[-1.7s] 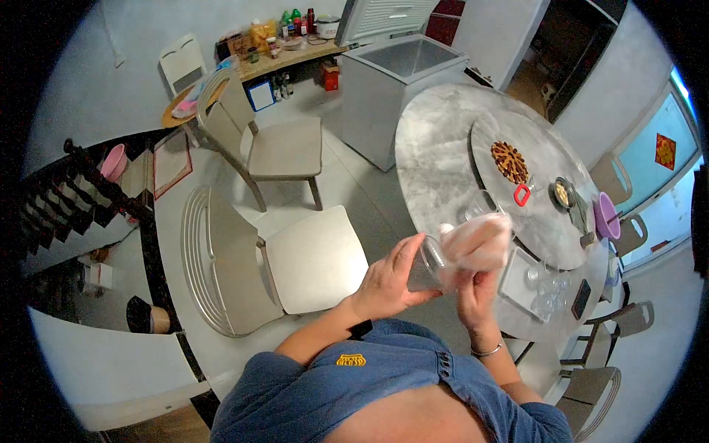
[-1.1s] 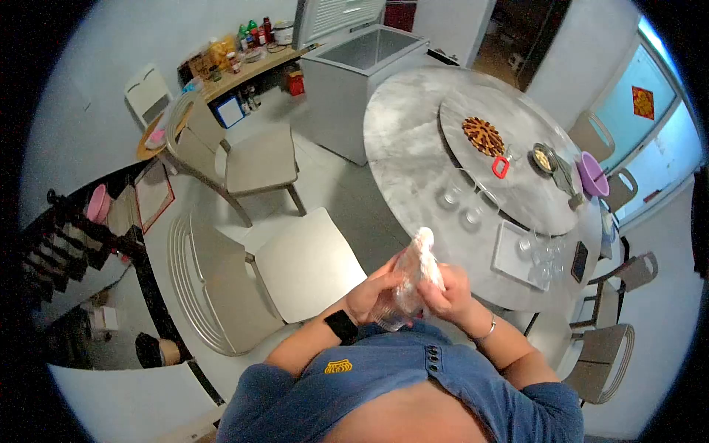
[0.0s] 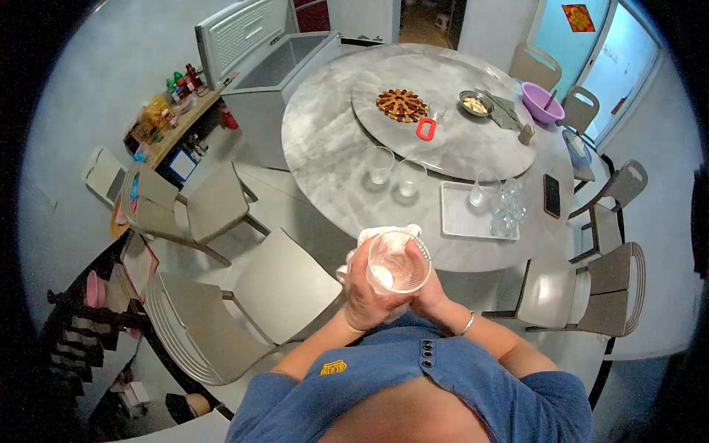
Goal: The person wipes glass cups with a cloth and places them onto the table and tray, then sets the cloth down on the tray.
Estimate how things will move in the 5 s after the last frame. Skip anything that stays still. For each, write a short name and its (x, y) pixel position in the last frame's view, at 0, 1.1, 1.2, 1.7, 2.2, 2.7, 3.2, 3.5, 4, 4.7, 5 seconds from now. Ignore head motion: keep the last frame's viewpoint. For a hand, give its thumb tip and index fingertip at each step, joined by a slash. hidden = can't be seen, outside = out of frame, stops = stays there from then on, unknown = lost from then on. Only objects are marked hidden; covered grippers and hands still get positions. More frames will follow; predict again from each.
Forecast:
pink and white striped cloth: (377, 246) (361, 179) (360, 177) (354, 173) (386, 195) (468, 227) (502, 230) (530, 212) (497, 211) (423, 276) (374, 312)
ribbed glass tumbler: (395, 264) (342, 175) (340, 173) stops
ribbed glass tumbler: (482, 193) (482, 193) (482, 193) (482, 193) (482, 193) (482, 193) (484, 192) (474, 195) (468, 246) (408, 297) (369, 325)
left hand: (415, 291)/(368, 242) (349, 182)/(326, 160) (347, 180)/(325, 158) (345, 179)/(327, 159) (341, 182)/(322, 163) (464, 207)/(461, 182) (491, 204)/(479, 174) (486, 204)/(476, 175) (484, 250)/(482, 219) (399, 260)/(414, 256) (356, 280)/(394, 286)
right hand: (411, 244)/(387, 244) (354, 165)/(358, 177) (353, 165)/(357, 176) (351, 166)/(355, 180) (389, 187)/(384, 203) (477, 222)/(466, 235) (520, 233)/(501, 237) (536, 223)/(520, 226) (497, 244)/(496, 211) (422, 264)/(427, 265) (380, 313)/(383, 305)

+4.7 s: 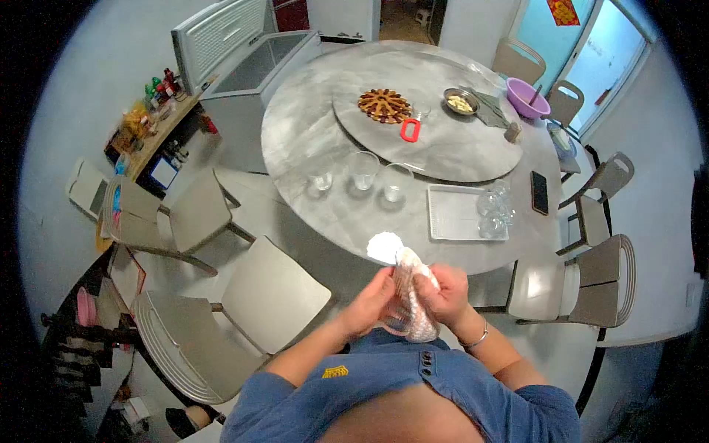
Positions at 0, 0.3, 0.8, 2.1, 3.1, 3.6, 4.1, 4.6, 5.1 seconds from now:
pink and white striped cloth: (417, 292) (370, 336) (370, 376) outside outside (130, 424) (102, 400) (97, 369) (99, 343)
ribbed glass tumbler: (401, 310) (360, 345) (368, 392) outside outside (149, 431) (116, 412) (94, 384) (83, 343)
left hand: (391, 276)/(406, 269) (348, 299)/(387, 304) (341, 359)/(375, 347) outside outside/(166, 433) (136, 417)/(137, 411) (103, 402)/(106, 396) (91, 390)/(88, 380) (87, 353)/(73, 339)
right hand: (415, 281)/(420, 281) (376, 337)/(378, 328) (371, 379)/(374, 368) outside outside (122, 417)/(130, 419) (97, 393)/(100, 396) (98, 376)/(101, 369) (101, 352)/(97, 338)

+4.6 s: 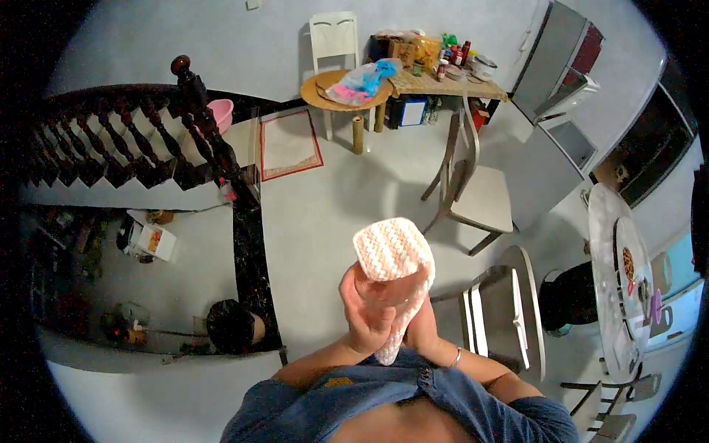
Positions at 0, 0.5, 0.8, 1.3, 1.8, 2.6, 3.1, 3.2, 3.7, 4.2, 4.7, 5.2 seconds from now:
pink and white striped cloth: (397, 264) (420, 230) (457, 202) (460, 165) (410, 132) (392, 135) (401, 145) (405, 145) (438, 136) (451, 126) (460, 129) (464, 123)
ribbed glass tumbler: (388, 290) (439, 207) (454, 183) (437, 186) (400, 142) (383, 144) (390, 153) (394, 153) (423, 146) (431, 135) (436, 134) (438, 97)
left hand: (389, 306)/(353, 264) (451, 241)/(424, 182) (464, 211)/(443, 164) (448, 173)/(453, 174) (301, 263)/(298, 269) (307, 249)/(304, 256) (300, 258)/(295, 263) (301, 258)/(296, 263) (410, 155)/(423, 158) (435, 118)/(455, 136) (436, 112)/(457, 130) (440, 107)/(425, 89)
right hand: (410, 284)/(399, 269) (410, 242)/(411, 218) (457, 208)/(449, 204) (455, 169)/(457, 170) (406, 131)/(416, 143) (387, 135)/(395, 144) (395, 143)/(402, 155) (400, 142)/(407, 154) (437, 135)/(443, 147) (460, 123)/(457, 130) (478, 125)/(467, 124) (448, 129)/(447, 125)

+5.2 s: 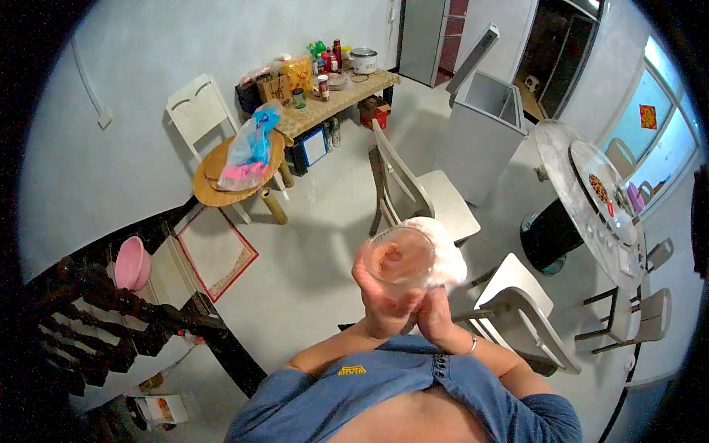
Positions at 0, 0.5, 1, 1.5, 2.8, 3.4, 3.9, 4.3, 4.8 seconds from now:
pink and white striped cloth: (439, 253) (447, 261) (464, 302) (450, 290) (590, 405) (599, 401) (611, 399) (640, 376) (649, 355)
ribbed glass tumbler: (400, 258) (428, 285) (435, 308) (411, 314) (560, 402) (599, 418) (629, 392) (628, 381) (636, 365)
left hand: (417, 292)/(368, 240) (437, 317)/(408, 258) (442, 332)/(448, 279) (418, 275)/(445, 298) (582, 379)/(583, 397) (592, 429)/(616, 395) (624, 403)/(640, 379) (630, 386)/(634, 370) (646, 351)/(641, 353)
right hand: (426, 283)/(413, 260) (450, 279)/(440, 269) (444, 336)/(450, 327) (426, 312)/(438, 317) (578, 406)/(584, 398) (594, 421)/(595, 406) (614, 400)/(610, 394) (639, 383)/(633, 378) (652, 356)/(648, 353)

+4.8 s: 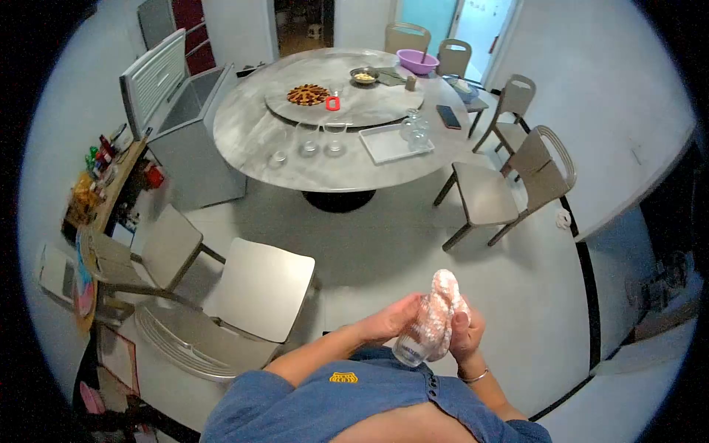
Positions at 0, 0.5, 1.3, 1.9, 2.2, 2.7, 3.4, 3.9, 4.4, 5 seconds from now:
pink and white striped cloth: (442, 310) (420, 191) (393, 152) (430, 145) (451, 152) (453, 158) (437, 111) (442, 101) (433, 93) (420, 87)
ribbed glass tumbler: (417, 337) (389, 201) (317, 150) stops
stemmed glass goblet: (418, 138) (418, 138) (418, 138) (418, 138) (418, 138) (419, 136) (413, 119) (418, 113) (414, 117) (384, 104)
left hand: (422, 305)/(433, 299) (394, 223)/(386, 182) (329, 155)/(306, 143) (380, 154)/(376, 150) (426, 141)/(413, 127) (427, 141)/(417, 128) (417, 118)/(418, 125) (423, 124)/(423, 100) (408, 103)/(428, 112) (373, 92)/(392, 96)
right hand: (454, 313)/(443, 302) (447, 167)/(424, 164) (408, 132)/(391, 137) (447, 130)/(432, 132) (470, 139)/(456, 141) (471, 146)/(458, 150) (430, 109)/(431, 112) (429, 101)/(433, 106) (424, 102)/(426, 101) (418, 99)/(418, 94)

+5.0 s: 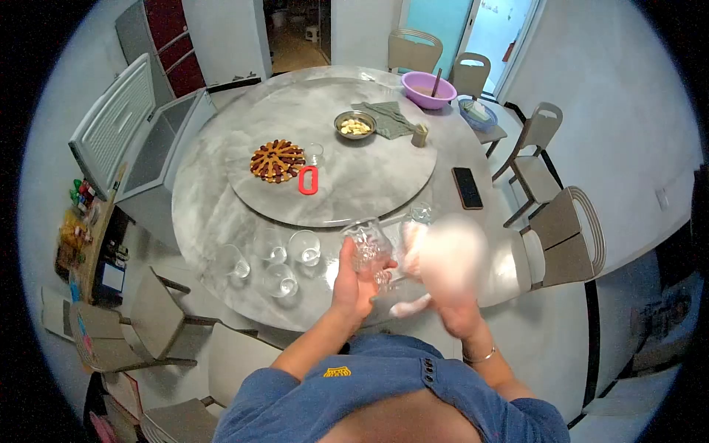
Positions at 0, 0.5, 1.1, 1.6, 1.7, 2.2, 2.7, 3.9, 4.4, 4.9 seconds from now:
pink and white striped cloth: (434, 257) (434, 278) (450, 245) (422, 283) (426, 279) (402, 288) (362, 277) (386, 321) (361, 438) outside
stemmed glass goblet: (370, 250) (400, 263) (412, 277) (399, 324) (407, 323) (390, 321) (325, 292) hidden outside outside
left hand: (351, 240)/(384, 239) (411, 284)/(398, 246) (421, 314)/(394, 246) (396, 288)/(430, 295) (397, 282)/(409, 274) (376, 285)/(399, 284) (306, 312)/(312, 273) (367, 382)/(350, 354) (351, 435)/(372, 417) outside
right hand: (427, 297)/(428, 272) (465, 250)/(436, 235) (459, 282)/(445, 263) (427, 290)/(421, 272) (425, 282)/(421, 272) (400, 281)/(396, 272) (374, 299)/(356, 273) (387, 367)/(383, 341) outside/(368, 442) outside

